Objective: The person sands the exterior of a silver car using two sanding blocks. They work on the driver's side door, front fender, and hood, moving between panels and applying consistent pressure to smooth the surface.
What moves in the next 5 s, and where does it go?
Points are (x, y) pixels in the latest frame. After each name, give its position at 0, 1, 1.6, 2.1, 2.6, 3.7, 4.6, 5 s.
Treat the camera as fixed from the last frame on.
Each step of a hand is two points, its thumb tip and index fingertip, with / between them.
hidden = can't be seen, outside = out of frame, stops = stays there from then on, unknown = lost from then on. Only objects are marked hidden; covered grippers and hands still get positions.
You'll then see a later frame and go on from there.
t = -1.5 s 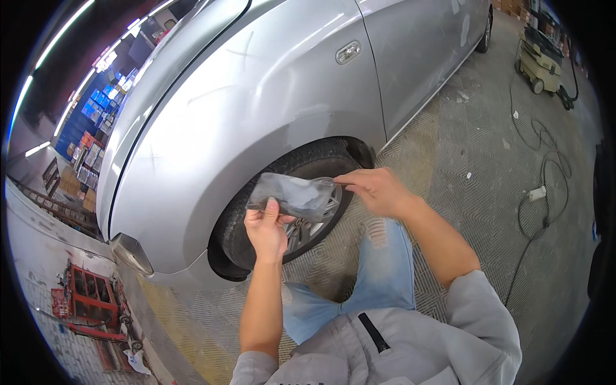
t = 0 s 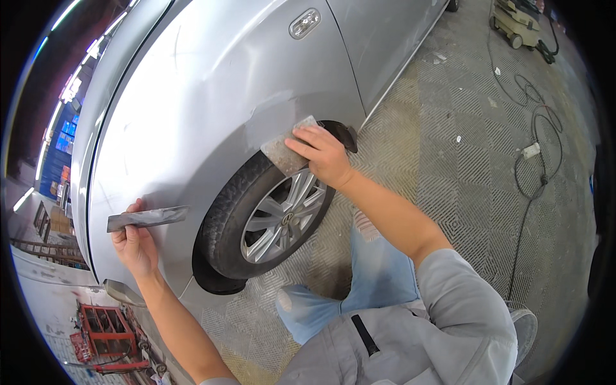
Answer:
dark metal plate with gray putty: (148, 218) (147, 220) (232, 222) (153, 212) (151, 218) (295, 216) (185, 205) hidden
gray-brown metal putty spreader: (291, 146) (256, 136) (292, 160) (282, 95) (279, 150) (331, 166) (375, 100) hidden
left hand: (128, 227)/(125, 212) (129, 234)/(124, 220) (207, 228)/(200, 215) (133, 223)/(131, 211) (131, 231)/(127, 217) (276, 223)/(274, 216) (168, 221)/(172, 209) unknown
right hand: (311, 149)/(292, 140) (276, 134)/(254, 125) (296, 168)/(286, 161) (305, 102)/(285, 93) (296, 159)/(273, 152) (335, 182)/(333, 179) (379, 89)/(369, 77) unknown

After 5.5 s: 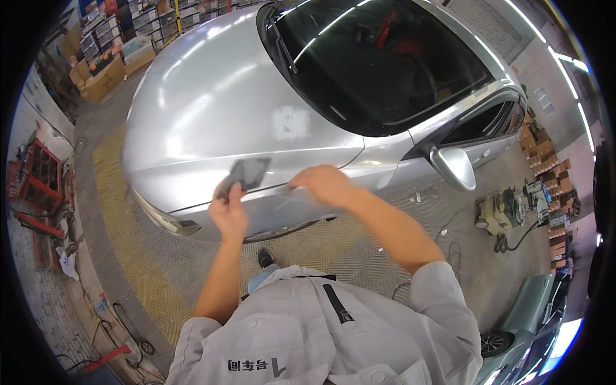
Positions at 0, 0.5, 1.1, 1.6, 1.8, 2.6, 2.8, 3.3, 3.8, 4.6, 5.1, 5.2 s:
dark metal plate with gray putty: (244, 177) (226, 212) (214, 204) (212, 210) (214, 209) (212, 212) (214, 210) (215, 212) (217, 210) (238, 155) (236, 189) (235, 188)
gray-brown metal putty spreader: (292, 186) (282, 122) (285, 126) (295, 125) (302, 123) (291, 122) (304, 140) (301, 137) (298, 134) (301, 126) (280, 116) (281, 118)
left hand: (234, 183)/(234, 178) (212, 216)/(213, 213) (201, 209)/(203, 208) (199, 215)/(201, 214) (199, 215)/(202, 214) (199, 217)/(201, 216) (200, 216)/(202, 214) (200, 218)/(202, 216) (204, 213)/(206, 211) (225, 160)/(228, 156) (222, 193)/(225, 189) (222, 192)/(225, 189)
right hand: (310, 183)/(296, 180) (296, 122)/(287, 121) (298, 129)/(288, 127) (306, 129)/(295, 126) (311, 126)/(300, 122) (302, 126)/(288, 122) (312, 139)/(299, 134) (310, 141)/(298, 135) (307, 139)/(295, 133) (307, 125)/(300, 126) (296, 109)/(279, 116) (298, 110)/(280, 119)

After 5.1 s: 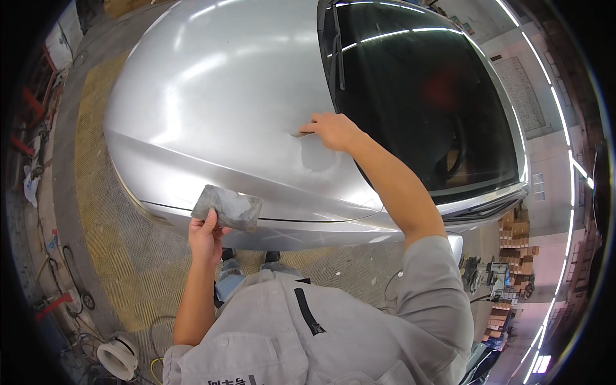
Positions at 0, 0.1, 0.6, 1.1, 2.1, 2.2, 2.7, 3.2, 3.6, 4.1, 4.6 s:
dark metal plate with gray putty: (227, 208) (227, 208) (231, 206) (265, 198) (215, 195) (224, 202) (187, 244) (117, 268) (67, 266) (40, 186) (32, 103)
gray-brown metal putty spreader: (305, 133) (306, 136) (313, 167) (352, 149) (347, 102) (347, 131) (286, 218) (171, 248) (103, 216) (36, 182) (50, 96)
left hand: (211, 208)/(215, 203) (211, 208)/(215, 203) (214, 206)/(219, 201) (251, 197)/(255, 192) (198, 198)/(203, 192) (208, 204)/(212, 198) (173, 250)/(175, 243) (111, 276)/(110, 269) (60, 270)/(65, 266) (36, 189)/(40, 186) unknown
right hand: (327, 133)/(304, 131) (329, 136)/(304, 136) (332, 165)/(311, 167) (342, 150)/(339, 146) (348, 110)/(344, 100) (344, 136)/(341, 123) (286, 221)/(281, 213) (176, 252)/(171, 245) (98, 212)/(102, 203) (35, 174)/(35, 166) (50, 93)/(56, 88)

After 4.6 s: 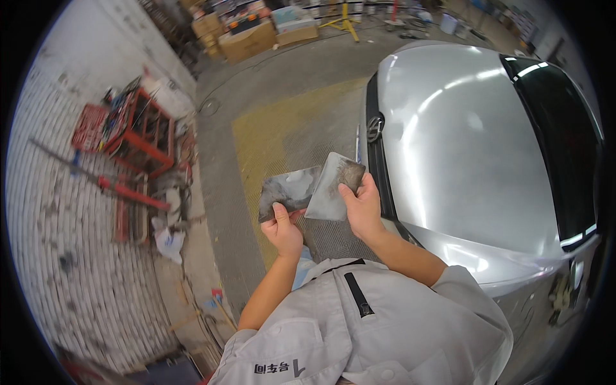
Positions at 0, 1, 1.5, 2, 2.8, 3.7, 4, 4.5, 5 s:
dark metal plate with gray putty: (290, 193) (302, 79) (381, 82) (418, 97) (416, 96) (416, 96) (415, 97) (438, 114) (433, 101)
gray-brown metal putty spreader: (336, 187) (434, 141) (483, 139) (465, 141) (464, 148) (462, 141) (473, 142) (466, 123) (481, 145)
left hand: (275, 201)/(284, 194) (292, 72)/(296, 78) (377, 71)/(378, 78) (417, 88)/(419, 93) (415, 87)/(417, 91) (415, 87)/(417, 91) (415, 88)/(417, 92) (438, 104)/(440, 110) (432, 94)/(434, 96)
right hand: (340, 183)/(346, 176) (441, 143)/(446, 144) (483, 148)/(485, 147) (466, 146)/(467, 140) (463, 153)/(465, 145) (461, 145)/(464, 138) (469, 148)/(473, 139) (466, 124)/(466, 123) (481, 150)/(481, 148)

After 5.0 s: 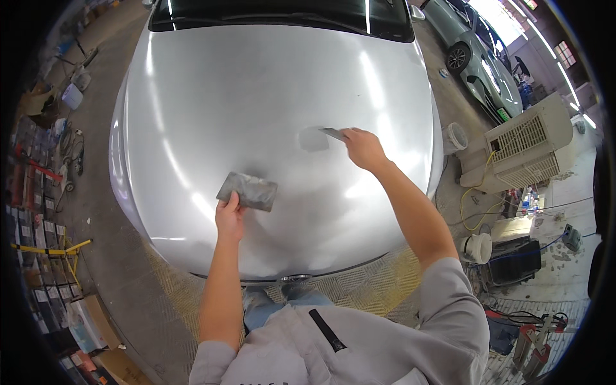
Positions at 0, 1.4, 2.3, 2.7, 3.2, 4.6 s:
dark metal plate with gray putty: (247, 192) (249, 196) (234, 225) (255, 227) (241, 278) (200, 246)
gray-brown metal putty spreader: (335, 134) (331, 163) (289, 131) (290, 214) (268, 283) (325, 234)
left hand: (234, 191)/(236, 186) (238, 199)/(241, 195) (219, 227)/(221, 222) (238, 224)/(240, 216) (229, 274)/(234, 270) (188, 248)/(192, 240)
right hand: (347, 140)/(338, 135) (337, 172)/(326, 164) (309, 128)/(295, 124) (296, 223)/(287, 212) (280, 296)/(259, 286) (343, 244)/(333, 232)

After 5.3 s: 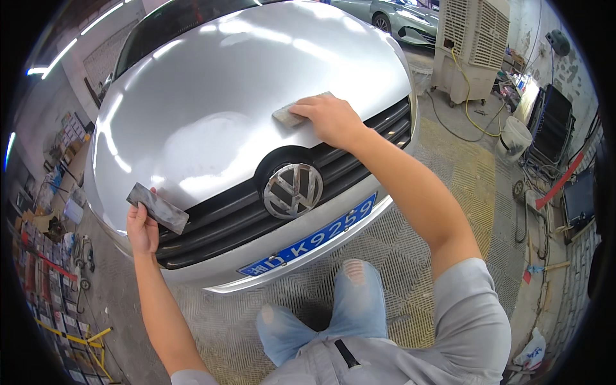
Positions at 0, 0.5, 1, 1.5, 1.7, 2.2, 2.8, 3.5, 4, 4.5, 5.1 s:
dark metal plate with gray putty: (158, 208) (159, 208) (159, 207) (157, 202) (173, 198) (247, 193) (245, 244) (260, 241) (280, 208) (252, 228) (261, 224)
gray-brown metal putty spreader: (299, 111) (315, 117) (323, 126) (320, 130) (340, 117) (320, 163) (287, 101) (309, 135) (312, 190) (286, 98) (338, 137)
left hand: (140, 204)/(144, 190) (140, 205)/(144, 190) (140, 204)/(143, 189) (139, 198)/(145, 187) (156, 203)/(161, 193) (225, 199)/(227, 188) (225, 247)/(226, 236) (239, 243)/(242, 233) (264, 212)/(261, 201) (234, 235)/(235, 225) (246, 230)/(245, 220)
right hand: (316, 118)/(297, 111) (326, 124)/(307, 116) (334, 130)/(314, 121) (330, 135)/(312, 125) (353, 131)/(344, 121) (337, 158)/(324, 152) (310, 94)/(284, 97) (334, 126)/(305, 129) (326, 199)/(320, 193) (307, 95)/(282, 95) (332, 140)/(322, 132)

